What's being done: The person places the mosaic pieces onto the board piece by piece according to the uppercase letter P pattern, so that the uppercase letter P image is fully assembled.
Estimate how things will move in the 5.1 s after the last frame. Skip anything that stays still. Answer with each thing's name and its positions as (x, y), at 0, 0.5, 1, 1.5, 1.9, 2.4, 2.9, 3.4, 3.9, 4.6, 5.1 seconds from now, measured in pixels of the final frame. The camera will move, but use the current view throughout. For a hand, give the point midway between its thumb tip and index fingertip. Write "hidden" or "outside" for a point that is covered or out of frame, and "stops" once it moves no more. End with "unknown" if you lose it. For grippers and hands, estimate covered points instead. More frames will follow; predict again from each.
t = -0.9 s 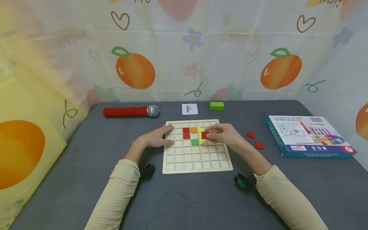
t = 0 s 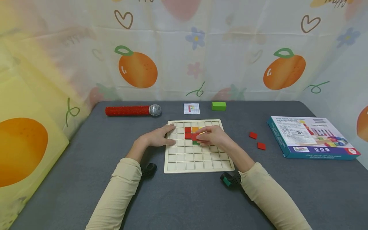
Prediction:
red square tile: (195, 137) (192, 138) (192, 141) (191, 142) stops
right hand: (193, 135) (189, 136) (189, 139) (188, 140) (188, 139) (189, 135) (194, 130) (212, 122) (230, 120) (247, 125) (252, 129)

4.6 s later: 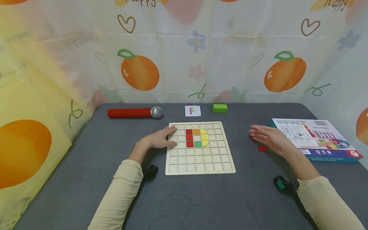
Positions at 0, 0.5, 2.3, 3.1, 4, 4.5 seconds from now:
red square tile: (263, 149) (263, 149) (263, 148) (261, 143) (236, 139) (223, 138)
right hand: (248, 127) (252, 131) (257, 144) (254, 143) (232, 138) (219, 136)

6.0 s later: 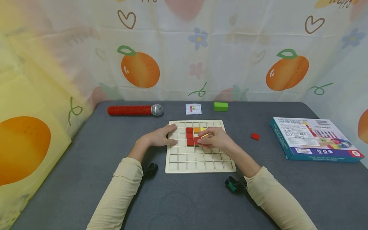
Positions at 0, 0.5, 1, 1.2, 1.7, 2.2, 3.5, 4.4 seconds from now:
red square tile: (197, 141) (195, 145) (194, 148) (193, 148) (192, 149) stops
right hand: (195, 139) (192, 143) (190, 146) (191, 146) (189, 146) (189, 144) (206, 136) (235, 119)

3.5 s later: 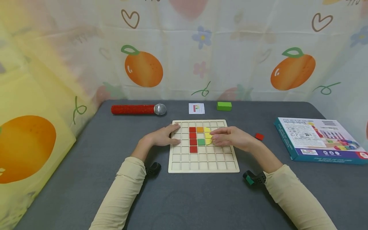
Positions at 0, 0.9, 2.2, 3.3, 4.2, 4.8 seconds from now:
red square tile: (259, 137) (259, 137) (259, 137) (259, 138) (254, 133) (242, 138)
right hand: (209, 136) (238, 119) (254, 123) (253, 135) (250, 132) (238, 136)

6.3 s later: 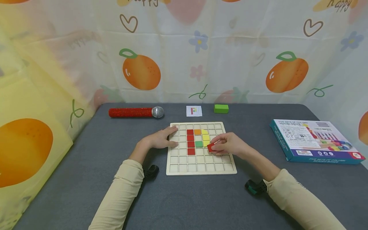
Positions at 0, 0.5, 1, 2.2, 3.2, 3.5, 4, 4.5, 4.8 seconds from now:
red square tile: (211, 148) (204, 152) (201, 153) (194, 157) (192, 158) stops
right hand: (208, 146) (201, 150) (197, 152) (190, 156) (188, 157) (187, 156) (188, 155) (189, 154) (191, 152)

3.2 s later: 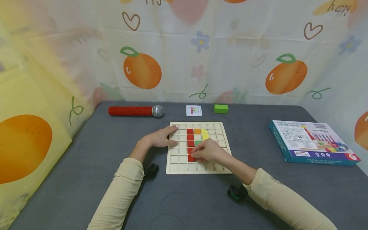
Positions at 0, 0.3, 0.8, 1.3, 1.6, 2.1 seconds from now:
right hand: (188, 156) (187, 155) (188, 154) (189, 153) (192, 152) (196, 149)

